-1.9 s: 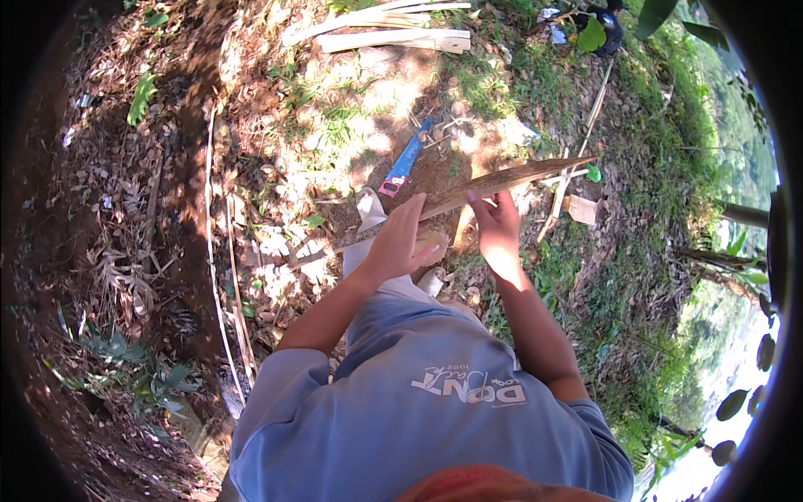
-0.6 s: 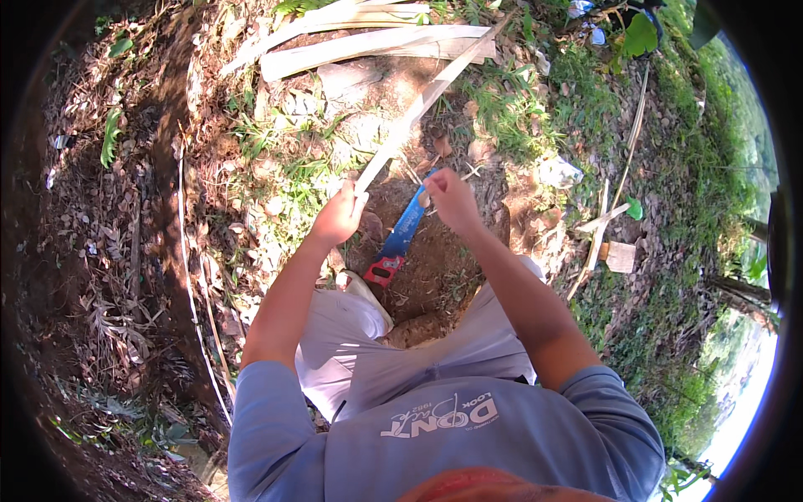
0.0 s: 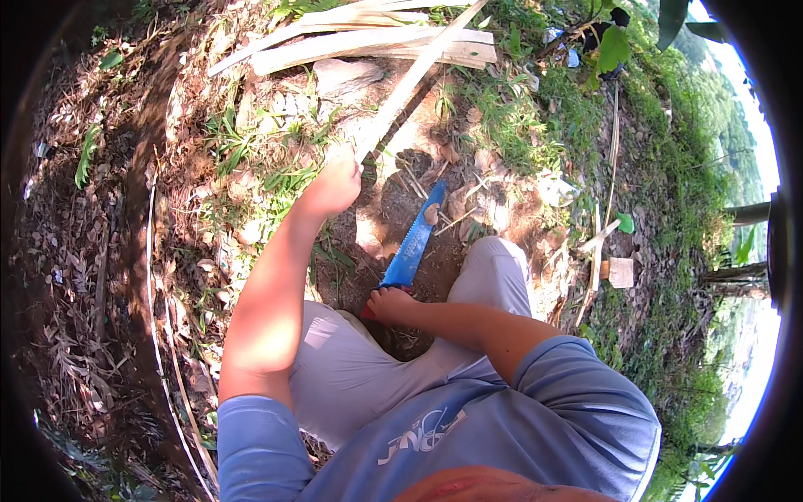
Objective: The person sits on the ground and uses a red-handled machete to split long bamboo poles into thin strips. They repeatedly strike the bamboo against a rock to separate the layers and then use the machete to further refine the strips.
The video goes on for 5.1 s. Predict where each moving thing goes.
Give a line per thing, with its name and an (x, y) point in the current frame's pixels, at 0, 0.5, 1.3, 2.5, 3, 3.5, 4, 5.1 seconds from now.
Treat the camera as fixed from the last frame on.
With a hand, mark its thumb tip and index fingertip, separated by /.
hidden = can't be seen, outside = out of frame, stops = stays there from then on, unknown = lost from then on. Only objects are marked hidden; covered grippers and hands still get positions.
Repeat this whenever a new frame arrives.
long flat bamboo strip: (412, 82) (377, 57) (350, 125) (369, 54) (138, 113) (171, 147) (212, 185) (315, 267)
red-handled hand saw: (409, 255) (408, 254) (414, 260) (493, 226) (516, 214) (510, 191) (484, 218) (487, 217)
left hand: (357, 166)/(348, 160) (331, 158)/(322, 160) (346, 148)/(337, 148) (322, 151)/(310, 152) (144, 143)/(150, 163) unknown
right hand: (381, 315)/(379, 302) (383, 300)/(386, 292) (391, 297)/(393, 290) (517, 268)/(525, 253) (546, 237)/(543, 237) (537, 224)/(553, 187) (491, 249)/(489, 218) (498, 234)/(492, 216)

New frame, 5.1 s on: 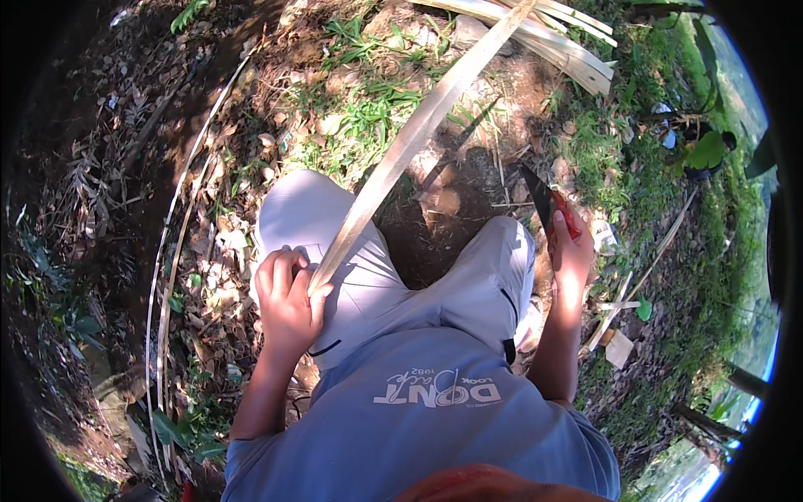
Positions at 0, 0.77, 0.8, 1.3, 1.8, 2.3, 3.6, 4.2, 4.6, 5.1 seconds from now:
long flat bamboo strip: (410, 141) (398, 129) (400, 135) (412, 105) (384, 98) (332, 107) (333, 101) (297, 128) (292, 125) (282, 151)
red-handled hand saw: (550, 207) (631, 162) (647, 156) (417, 56) (369, 59) (310, 61) (334, 66) (258, 73) (260, 85) (264, 77)
left hand: (329, 287)/(309, 278) (329, 292)/(303, 252) (342, 283)/(315, 239) (403, 147)/(387, 143) (388, 119)/(368, 128) (345, 121)/(333, 133) (348, 116)/(337, 125) (324, 112)/(318, 120) (320, 124)/(309, 134) (316, 129)/(301, 137)
right hand: (559, 215)/(560, 200) (656, 263)/(658, 221) (667, 271)/(669, 225) (517, 196)/(523, 117) (429, 149)/(429, 97) (383, 95)/(381, 67) (435, 141)/(430, 96) (334, 95)/(323, 65) (327, 137)/(312, 96) (337, 116)/(326, 80)

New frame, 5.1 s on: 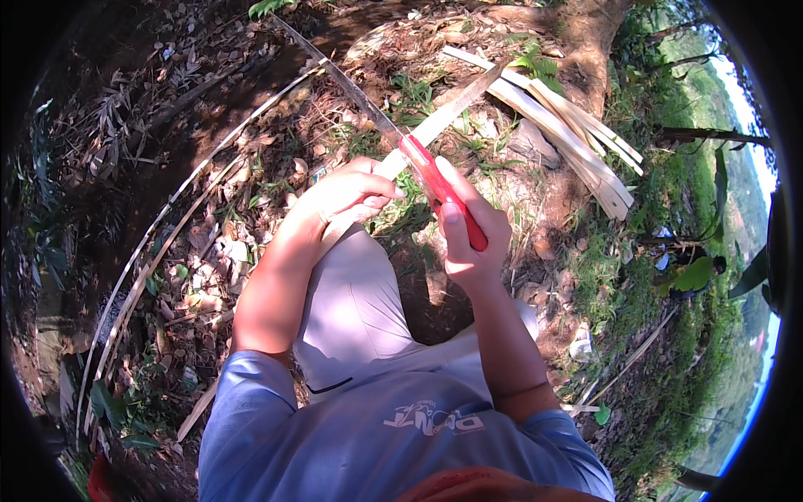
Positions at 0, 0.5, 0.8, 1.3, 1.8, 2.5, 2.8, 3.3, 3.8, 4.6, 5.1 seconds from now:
long flat bamboo strip: (358, 201) (342, 220) (335, 232) (335, 225) (291, 252) (310, 162) (326, 163) (311, 174) (314, 184) (302, 226) (348, 269)
red-handled hand saw: (389, 129) (370, 135) (381, 147) (469, 262) (468, 250) (486, 297) (471, 261) (445, 254) (478, 310) (485, 341) (481, 330)
left hand: (397, 194)/(381, 195) (391, 200)/(377, 202) (388, 203)/(380, 202) (383, 197)/(379, 194) (365, 193)/(351, 194) (340, 171)/(311, 186) (343, 174)/(320, 195) (324, 180)/(313, 189) (340, 189)/(321, 203) (348, 213)/(326, 218) (391, 244)/(374, 245)
right hand: (445, 201)/(445, 162) (426, 207)/(422, 178) (436, 225)/(433, 192) (539, 372)/(543, 336) (547, 358)/(545, 321) (520, 364)/(529, 330) (523, 339)/(522, 304) (532, 343)/(521, 309) (523, 388)/(527, 352) (517, 409)/(525, 382) (517, 401)/(520, 375)

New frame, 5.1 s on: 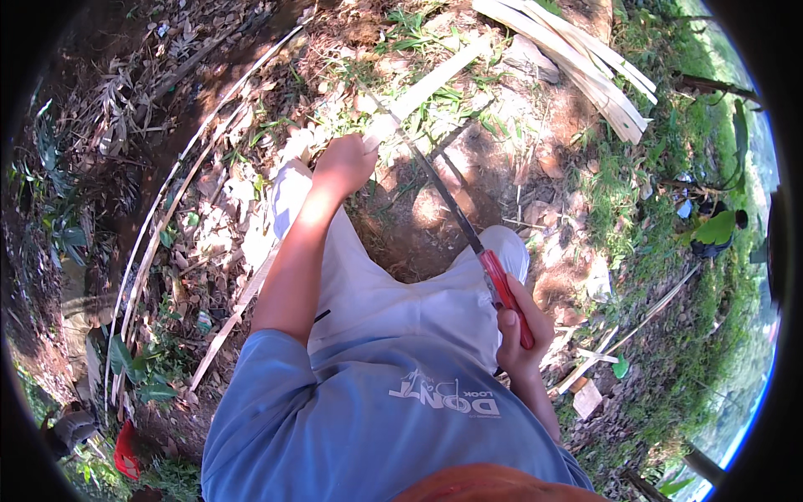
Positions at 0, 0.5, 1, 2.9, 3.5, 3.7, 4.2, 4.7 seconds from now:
long flat bamboo strip: (333, 176) (331, 181) (329, 180) (301, 185) (300, 194) (308, 204) (300, 197) (285, 198)
red-handled hand saw: (462, 220) (354, 87) (358, 90) (405, 156) (410, 176) (403, 160) (413, 179) (425, 180)
left hand: (374, 148)/(360, 152) (378, 144)/(368, 148) (375, 143)/(363, 144) (359, 138)/(346, 141) (359, 142)/(348, 142) (365, 153)/(355, 151) (357, 146)/(347, 150) (354, 141)/(341, 151)
right hand: (507, 308)/(511, 276) (408, 128)/(414, 144) (411, 133)/(417, 148) (462, 223)/(459, 200) (476, 243)/(467, 205) (450, 217)/(441, 180) (463, 239)/(458, 206) (488, 245)/(483, 213)

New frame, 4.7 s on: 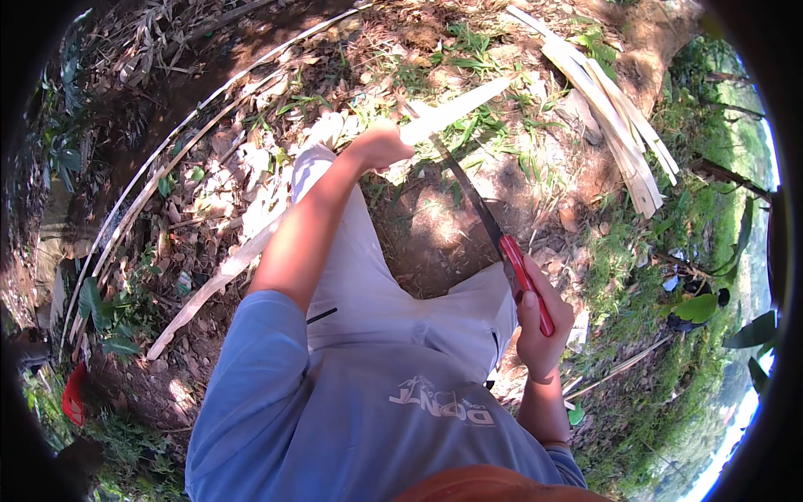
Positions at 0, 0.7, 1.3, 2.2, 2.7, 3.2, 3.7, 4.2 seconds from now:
long flat bamboo strip: (320, 184) (345, 197) (318, 215) (319, 224) (314, 223) stops
red-handled hand saw: (484, 216) (477, 240) (438, 235) (408, 168) (403, 156) (403, 165) (443, 240) (395, 151)
left hand: (407, 149)/(390, 155) (411, 176)/(392, 168) (381, 187)/(371, 182) (391, 195)/(378, 188) (393, 192)/(381, 187) (386, 193)/(380, 193) stops
right hand: (526, 292)/(529, 262) (499, 307)/(504, 277) (462, 289)/(463, 264) (433, 213)/(434, 191) (432, 202)/(434, 181) (430, 212)/(430, 191) (472, 297)/(473, 272) (413, 190)/(415, 170)

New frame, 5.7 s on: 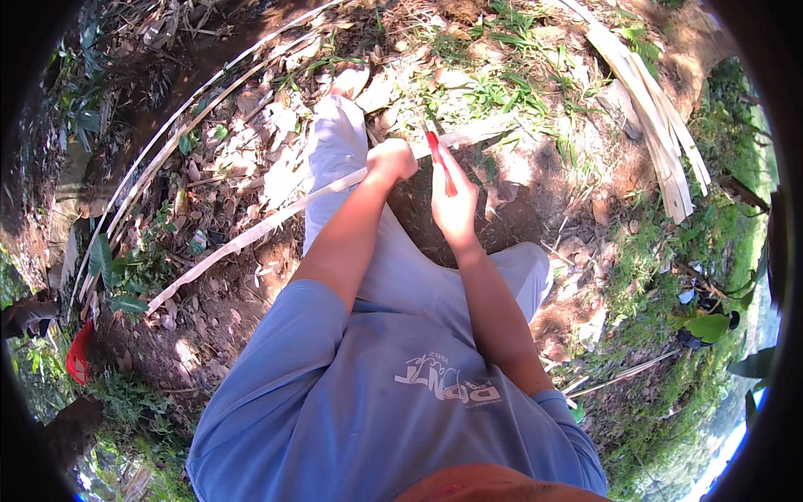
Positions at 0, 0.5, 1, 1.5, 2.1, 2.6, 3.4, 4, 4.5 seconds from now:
red-handled hand saw: (427, 125) (446, 175) (456, 224) (439, 164) (433, 141) (443, 162) (427, 133) (436, 181) (453, 230)
left hand: (406, 161)/(399, 158) (406, 166)/(399, 165) (396, 158)/(389, 160) (399, 159)/(394, 154) (408, 166)/(400, 161) (408, 167)/(400, 163) (406, 168)/(400, 167) (391, 175)/(392, 175) (392, 169)/(387, 172)
right hand: (438, 170)/(443, 150) (463, 226)/(466, 202) (477, 280)/(480, 252) (452, 211)/(457, 188) (447, 182)/(450, 162) (460, 211)/(464, 188) (444, 179)/(448, 158) (452, 228)/(456, 204) (468, 279)/(472, 253)

